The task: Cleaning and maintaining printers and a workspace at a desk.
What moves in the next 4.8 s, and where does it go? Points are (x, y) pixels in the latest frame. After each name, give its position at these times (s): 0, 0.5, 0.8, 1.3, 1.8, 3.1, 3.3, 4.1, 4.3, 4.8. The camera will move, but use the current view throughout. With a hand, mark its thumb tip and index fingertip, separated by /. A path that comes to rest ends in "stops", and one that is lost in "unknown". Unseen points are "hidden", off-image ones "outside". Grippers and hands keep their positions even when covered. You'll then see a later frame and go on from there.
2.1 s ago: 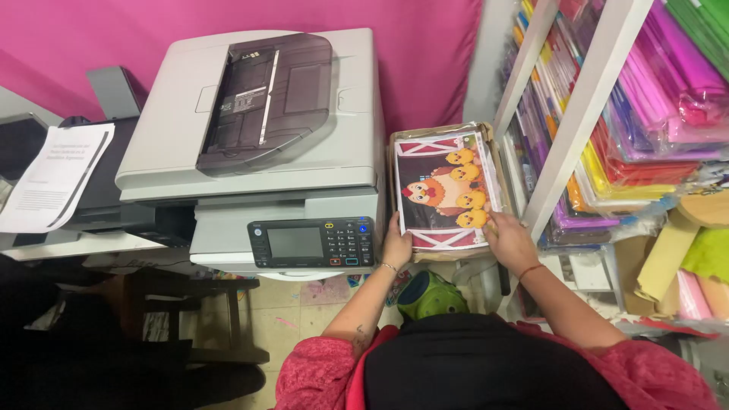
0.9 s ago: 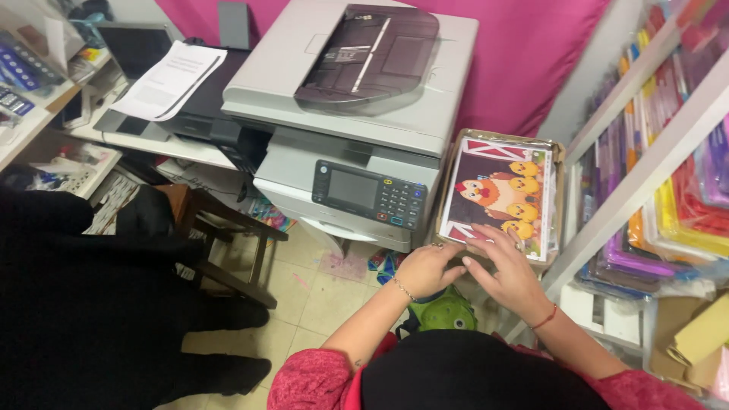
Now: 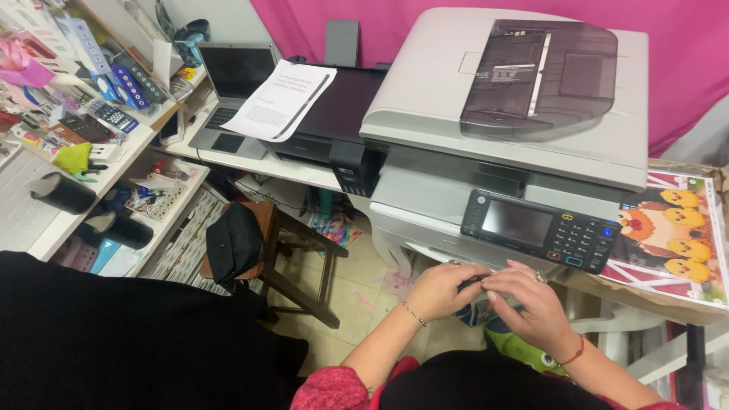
stack of white printed pages: (280, 100) (280, 100) (280, 100) (280, 100) (280, 100) (351, 165) (437, 180) outside outside outside
left hand: (479, 286)/(487, 271) (489, 267)/(496, 255) (507, 251)/(512, 243) (408, 205)/(411, 191) (266, 149)/(260, 129) (303, 114)/(294, 91) (365, 136)/(348, 96) (714, 409)/(718, 408) outside (695, 322)/(701, 317)
right hand: (490, 300)/(485, 288) (506, 278)/(503, 267) (522, 268)/(517, 258) (441, 246)/(433, 230) (328, 192)/(322, 184) (373, 170)/(372, 159) (453, 213)/(458, 199) outside outside outside

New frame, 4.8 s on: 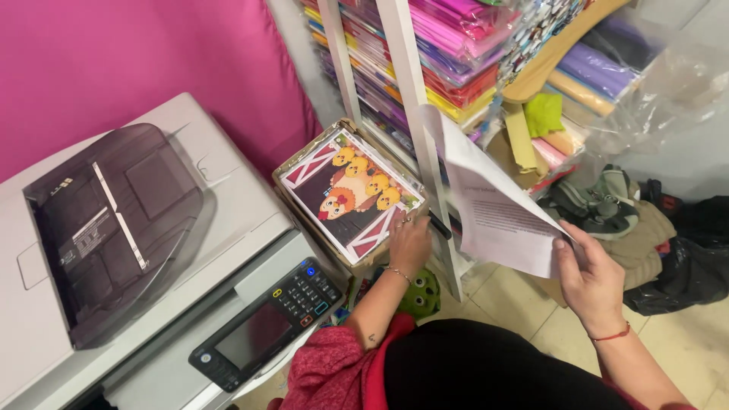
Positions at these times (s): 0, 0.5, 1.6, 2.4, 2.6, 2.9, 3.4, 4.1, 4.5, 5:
hen and chicks poster bundle: (350, 195) (348, 186) (341, 178) (330, 174) (335, 174) (347, 180) (355, 180) (345, 176) (338, 170) (344, 179)
stack of white printed pages: (496, 205) (468, 153) (445, 156) (395, 173) (383, 172) (378, 153) (384, 147) (397, 198) (396, 206) hidden
left hand: (426, 229)/(426, 221) (418, 190)/(414, 188) (350, 204)/(348, 204) (351, 200)/(351, 199) (365, 195)/(365, 194) (401, 190)/(401, 188) (403, 229)/(381, 205) (375, 212)/(371, 203) (357, 208)/(354, 200) (376, 215)/(372, 205)
right hand: (560, 247)/(567, 226) (532, 175)/(533, 159) (495, 172)/(488, 140) (440, 189)/(423, 167) (411, 188)/(394, 170) (389, 196)/(381, 180) (415, 185)/(401, 176) (400, 183)/(407, 179) (400, 192)/(412, 184) (387, 198)/(392, 201)

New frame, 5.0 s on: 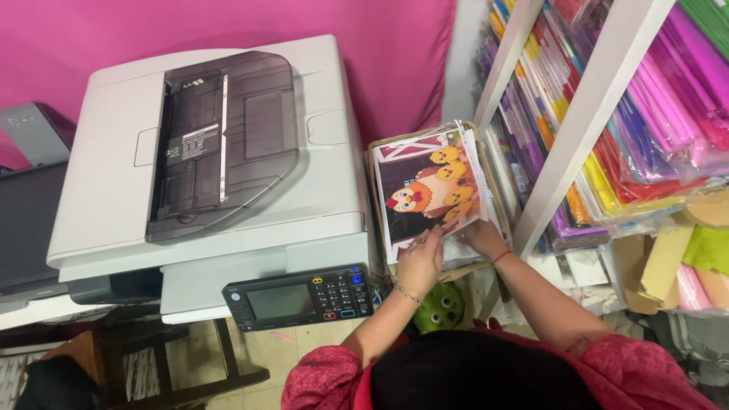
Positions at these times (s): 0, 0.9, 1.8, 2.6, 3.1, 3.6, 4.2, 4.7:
hen and chicks poster bundle: (428, 191) (431, 206) (431, 206) (431, 206) (431, 206) hidden hidden hidden
yellow-green cleaning cloth: (709, 248) (709, 248) (709, 248) (599, 373) outside outside outside outside
left hand: (441, 241)/(442, 230) (446, 282)/(438, 274) (566, 304)/(564, 289) (611, 402)/(561, 330) outside outside outside outside
right hand: (460, 227)/(463, 230) (464, 280)/(470, 261) (607, 288)/(605, 278) (596, 363)/(603, 359) outside outside outside outside

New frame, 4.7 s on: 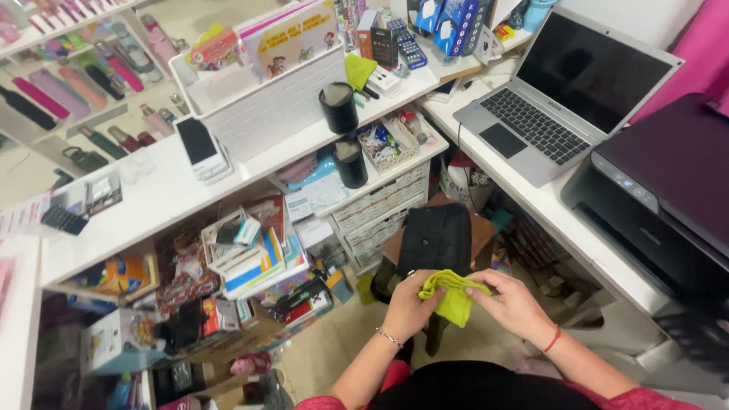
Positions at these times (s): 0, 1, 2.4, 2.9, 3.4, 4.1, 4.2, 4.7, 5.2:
yellow-green cleaning cloth: (451, 294) (489, 155) (484, 151) (479, 152) (469, 153) (450, 208) (457, 215) (549, 367) outside
left hand: (440, 292)/(442, 277) (479, 170)/(485, 161) (477, 165)/(476, 162) (471, 164)/(469, 164) (465, 164)/(457, 167) (455, 207)/(453, 205) (463, 214)/(455, 211) (586, 344)/(573, 340) outside
right hand: (473, 293)/(468, 284) (498, 185)/(504, 163) (493, 183)/(508, 156) (505, 196)/(518, 167) (468, 183)/(476, 158) (443, 233)/(459, 235) (452, 238)/(464, 241) (555, 382)/(557, 393) outside

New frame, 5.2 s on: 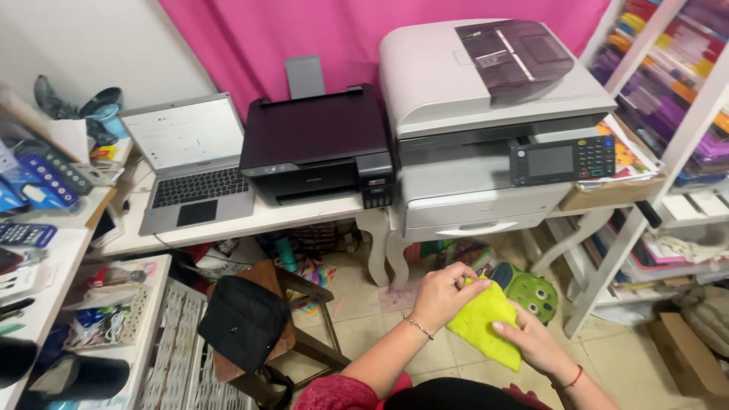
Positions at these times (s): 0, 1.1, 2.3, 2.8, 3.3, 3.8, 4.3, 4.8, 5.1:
yellow-green cleaning cloth: (486, 321) (310, 226) (256, 151) (352, 130) (300, 126) (326, 99) (320, 79) (312, 58) (310, 66)
left hand: (483, 284)/(471, 285) (284, 193)/(282, 196) (243, 172)/(240, 166) (246, 151)/(246, 146) (280, 145)/(275, 142) (306, 110)/(302, 101) (308, 94)/(299, 80) (301, 78)/(290, 59) (299, 80)/(291, 64)
right hand: (497, 327)/(489, 305) (325, 222)/(317, 220) (257, 167)/(253, 151) (343, 144)/(355, 129) (298, 140)/(298, 126) (321, 109)/(327, 94) (320, 86)/(325, 78) (316, 65)/(314, 53) (316, 74)/(314, 65)

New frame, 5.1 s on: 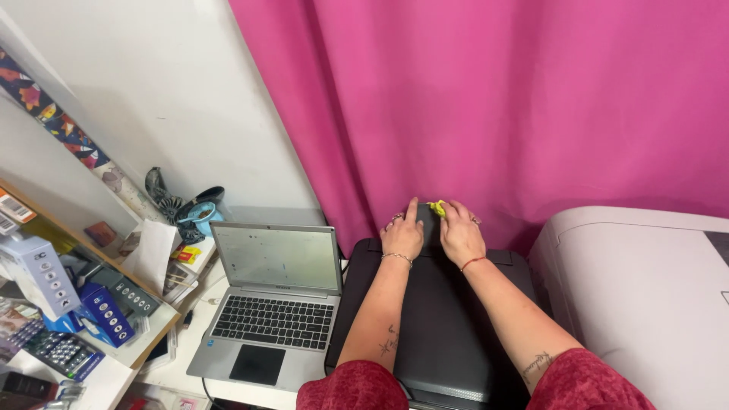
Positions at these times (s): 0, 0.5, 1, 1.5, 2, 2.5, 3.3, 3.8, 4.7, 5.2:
yellow-green cleaning cloth: (437, 208) (432, 229) (406, 214) (404, 209) (407, 220) (414, 226) (367, 260) (370, 275) (482, 370) (352, 351)
pink curtain: (484, 112) (484, 112) (484, 112) (491, 111) (472, 115) (452, 125) (447, 169) stops
left hand: (420, 224)/(415, 200) (419, 235)/(413, 221) (372, 181)/(331, 170) (453, 178)/(445, 188) (352, 167)/(314, 157) (319, 183)/(292, 185) (327, 269)/(338, 269) (333, 270)/(330, 270) (310, 341)/(326, 322) (307, 338)/(323, 323)
right hand: (443, 221)/(443, 206) (441, 236)/(437, 224) (415, 222)/(411, 207) (417, 223)/(419, 211) (415, 229)/(412, 215) (424, 233)/(419, 219) (354, 277)/(343, 262) (357, 293)/(346, 281) (466, 403)/(455, 365) (336, 373)/(322, 360)

